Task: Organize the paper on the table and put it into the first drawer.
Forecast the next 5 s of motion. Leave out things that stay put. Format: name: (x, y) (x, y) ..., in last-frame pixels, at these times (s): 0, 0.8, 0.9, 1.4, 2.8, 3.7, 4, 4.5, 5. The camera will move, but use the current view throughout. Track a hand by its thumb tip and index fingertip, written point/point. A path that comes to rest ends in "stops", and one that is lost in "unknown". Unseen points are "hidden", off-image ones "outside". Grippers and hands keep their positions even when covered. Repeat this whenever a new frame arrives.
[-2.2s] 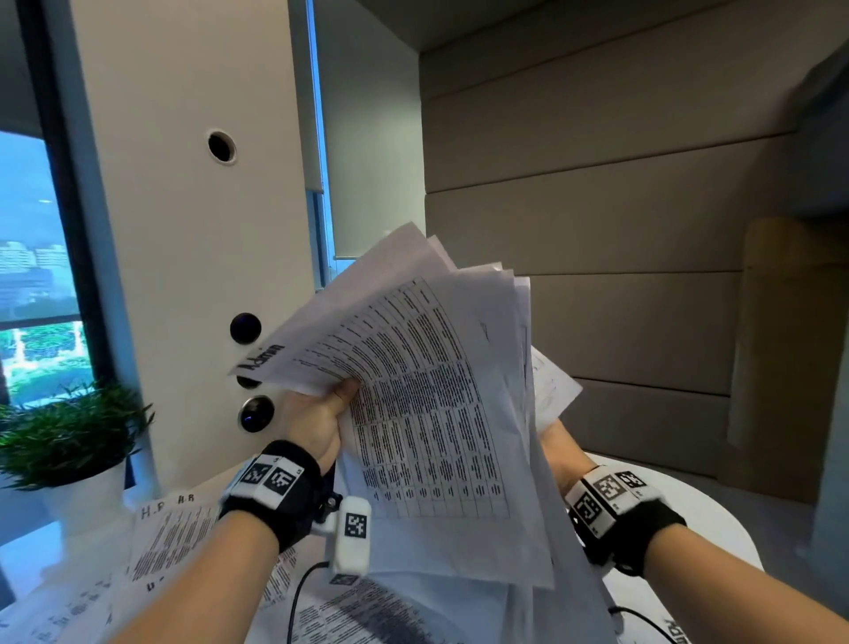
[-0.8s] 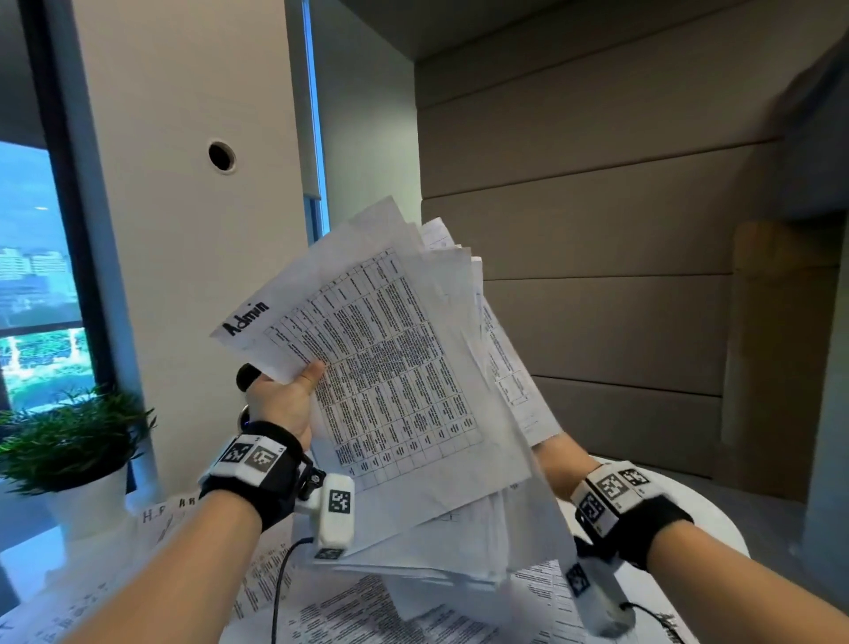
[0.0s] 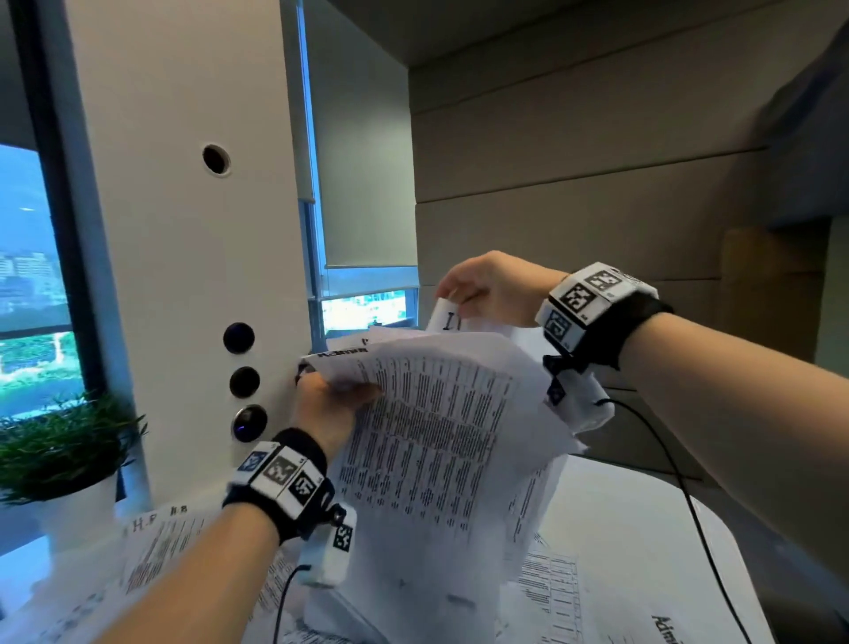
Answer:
stack of printed papers marked Admin: (431, 458) (392, 393) (391, 367) (416, 451) (429, 462) (425, 478) (426, 521) (428, 528) (419, 525)
left hand: (375, 389)/(376, 376) (330, 369)/(312, 379) (328, 350)/(307, 355) (380, 428)/(345, 404) (382, 437)/(358, 414) (344, 490)/(317, 443) (351, 500)/(314, 462) (345, 484)/(328, 438) (347, 479)/(340, 468)
right hand: (463, 311)/(439, 299) (461, 432)/(471, 390) (460, 396)/(467, 367) (465, 439)/(479, 413) (485, 441)/(494, 389) (516, 450)/(526, 435) (519, 481)/(526, 435) (508, 451)/(502, 426) (459, 472)/(442, 408)

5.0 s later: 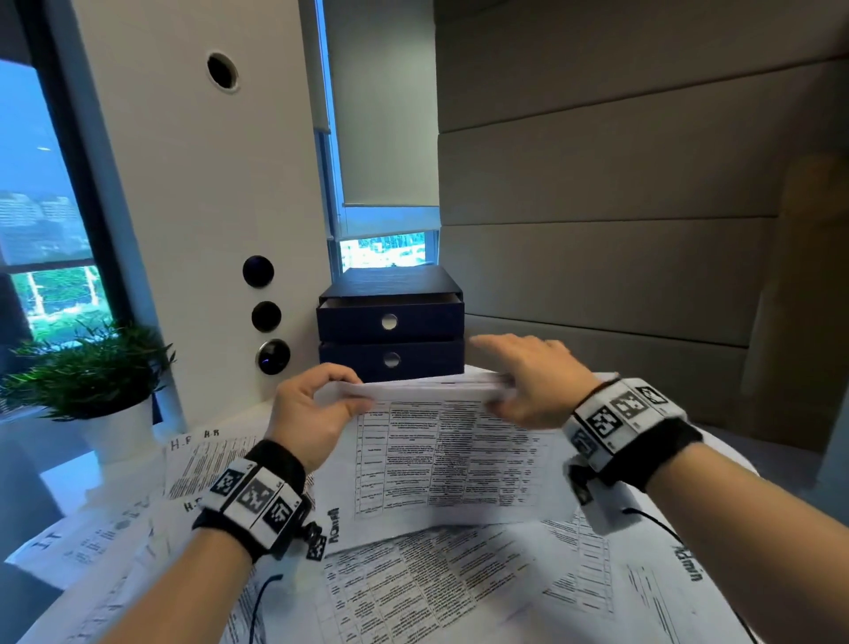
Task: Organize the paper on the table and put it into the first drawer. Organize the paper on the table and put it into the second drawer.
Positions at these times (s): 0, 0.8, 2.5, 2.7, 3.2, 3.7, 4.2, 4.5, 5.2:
stack of printed papers marked Admin: (444, 451) (446, 364) (382, 296) (389, 301) hidden hidden hidden hidden hidden
dark blue drawer with round pull: (390, 321) (390, 321) (390, 321) (390, 321) (379, 306) (388, 308) (392, 313) stops
bunch of printed papers with H.R front sheet: (424, 584) (424, 584) (424, 584) (424, 584) (424, 584) (424, 584) (424, 584) (424, 584) (455, 613)
left hand: (372, 405)/(365, 393) (404, 386)/(370, 361) (326, 263)/(327, 271) (349, 298)/(347, 303) (368, 302)/(354, 303) (368, 305)/(355, 295) (371, 403)/(354, 397) (394, 571)/(370, 495) (409, 581)/(383, 505)
right hand: (486, 402)/(469, 339) (488, 381)/(496, 365) (430, 285)/(453, 305) (431, 290)/(444, 306) (434, 316)/(430, 299) (435, 306)/(437, 290) (505, 413)/(501, 385) (552, 581)/(553, 495) (558, 587)/(555, 506)

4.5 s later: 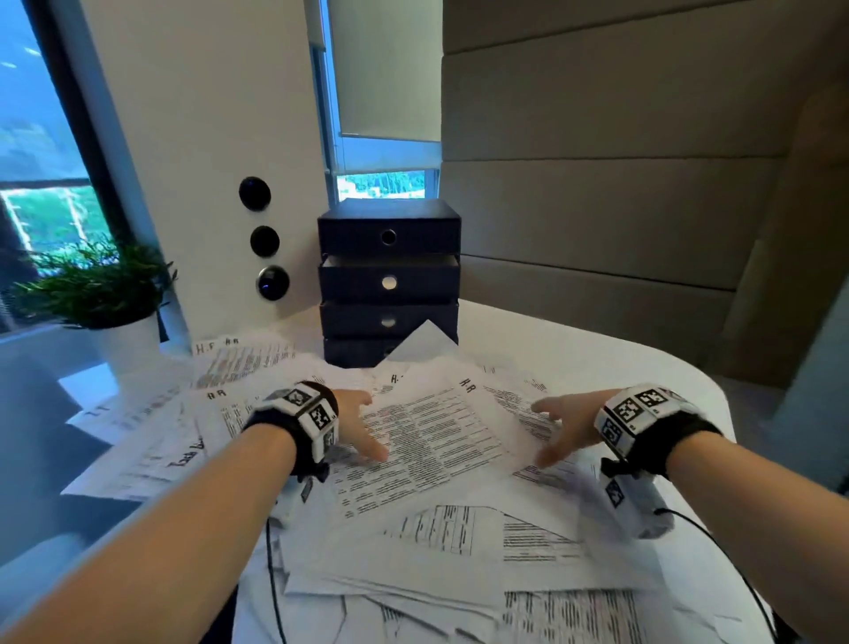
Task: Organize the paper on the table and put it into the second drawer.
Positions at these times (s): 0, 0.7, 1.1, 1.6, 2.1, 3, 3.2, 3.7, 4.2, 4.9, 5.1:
bunch of printed papers with H.R front sheet: (418, 449) (423, 457) (422, 462) (429, 466) (443, 431) (424, 392) (427, 411) (440, 436) (425, 445) (450, 427) (458, 404)
left hand: (390, 456)/(368, 400) (402, 465)/(380, 410) (400, 461)/(389, 401) (372, 428)/(377, 420) (395, 405)/(391, 392) (378, 384)/(384, 374) (381, 394)/(392, 384) (404, 403)/(407, 384) (392, 403)/(386, 395) (406, 399)/(402, 392) (407, 380)/(396, 382)
right hand: (528, 466)/(535, 403) (533, 474)/(536, 414) (553, 443)/(557, 420) (593, 383)/(587, 380) (563, 402)/(556, 392) (532, 427)/(555, 424) (555, 399)/(566, 397) (577, 342)/(580, 336) (611, 360)/(601, 349) (580, 389)/(583, 384) (566, 414)/(563, 405)

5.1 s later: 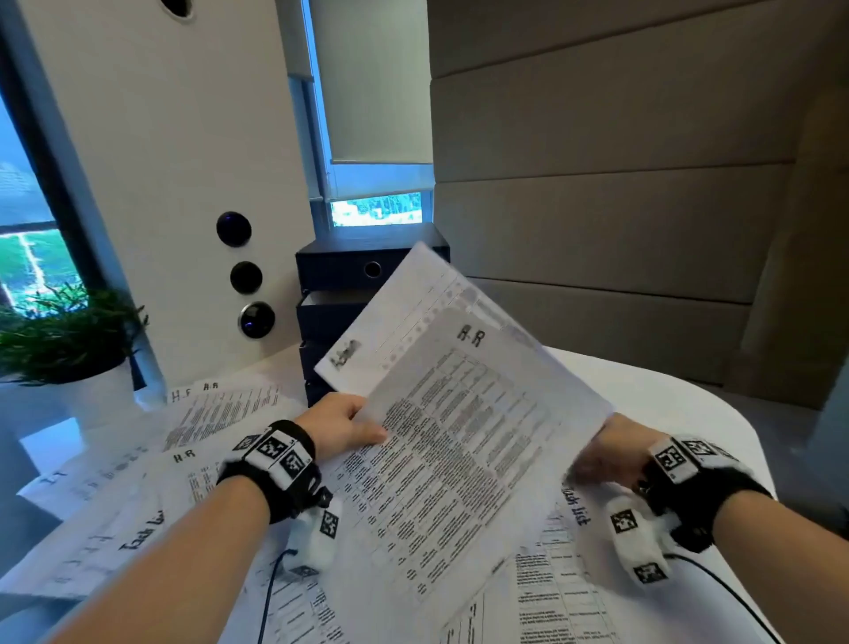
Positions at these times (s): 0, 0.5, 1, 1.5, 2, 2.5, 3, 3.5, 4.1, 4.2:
bunch of printed papers with H.R front sheet: (451, 458) (440, 491) (432, 466) (457, 497) (468, 506) (459, 449) (492, 445) (499, 429) (435, 385) (433, 373)
left hand: (390, 434)/(379, 436) (364, 429)/(375, 437) (365, 405)/(372, 419) (393, 414)/(404, 379) (428, 435)/(430, 441) (402, 412)/(399, 410) (440, 402)/(448, 383) (431, 380)/(447, 365) (353, 351)/(359, 375) (339, 343)/(343, 348)
right hand: (574, 464)/(571, 454) (543, 470)/(553, 465) (565, 527)/(556, 459) (584, 430)/(586, 434) (552, 339)/(551, 341) (588, 359)/(589, 365) (540, 319)/(536, 323) (509, 302)/(494, 302) (538, 457)/(543, 430) (538, 418)/(545, 400)

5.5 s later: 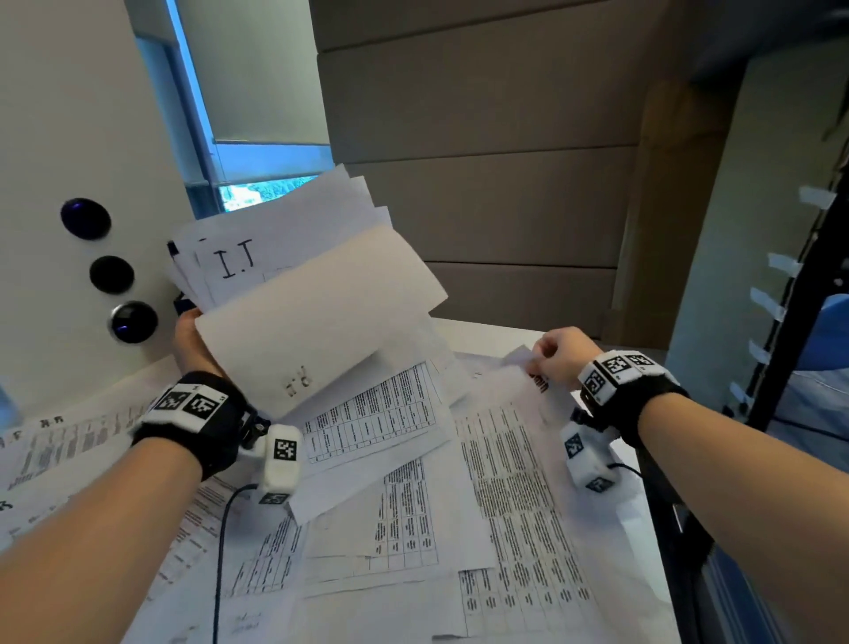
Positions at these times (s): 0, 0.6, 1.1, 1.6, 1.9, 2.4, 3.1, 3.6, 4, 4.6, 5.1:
bunch of printed papers with H.R front sheet: (325, 339) (316, 367) (317, 393) (317, 427) (304, 410) (326, 375) (341, 394) (356, 396) (352, 363) (356, 381) (358, 393)
left hand: (215, 308)/(209, 310) (190, 333)/(218, 330) unknown
right hand: (529, 368)/(534, 369) (533, 400)/(548, 402) (503, 268)/(488, 277) (396, 112)/(387, 113) (360, 174)/(354, 174) (357, 202)/(349, 198) (376, 232)/(373, 228) (348, 228)/(354, 221) (334, 243)/(320, 229) (342, 261)/(328, 263) (334, 249)/(327, 250)

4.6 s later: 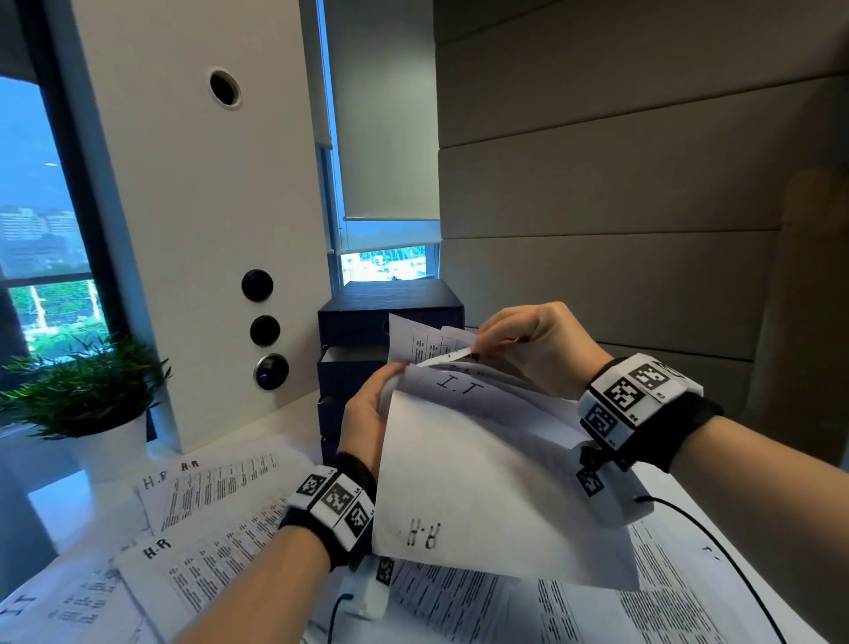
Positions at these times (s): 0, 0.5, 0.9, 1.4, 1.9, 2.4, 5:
bunch of printed papers with H.R front sheet: (491, 471) (492, 485) (480, 470) (447, 411) (423, 405) (440, 427) hidden
left hand: (402, 384)/(415, 365) (416, 428)/(426, 416) (408, 415)/(408, 412) (347, 391)/(365, 397) (308, 406)/(309, 411) (343, 390)/(356, 396) unknown
right hand: (486, 350)/(475, 352) (481, 339)/(472, 338) (503, 312)/(500, 298) (582, 325)/(585, 318) (562, 351)/(568, 346) (525, 384)/(529, 390) (536, 297)/(533, 310)

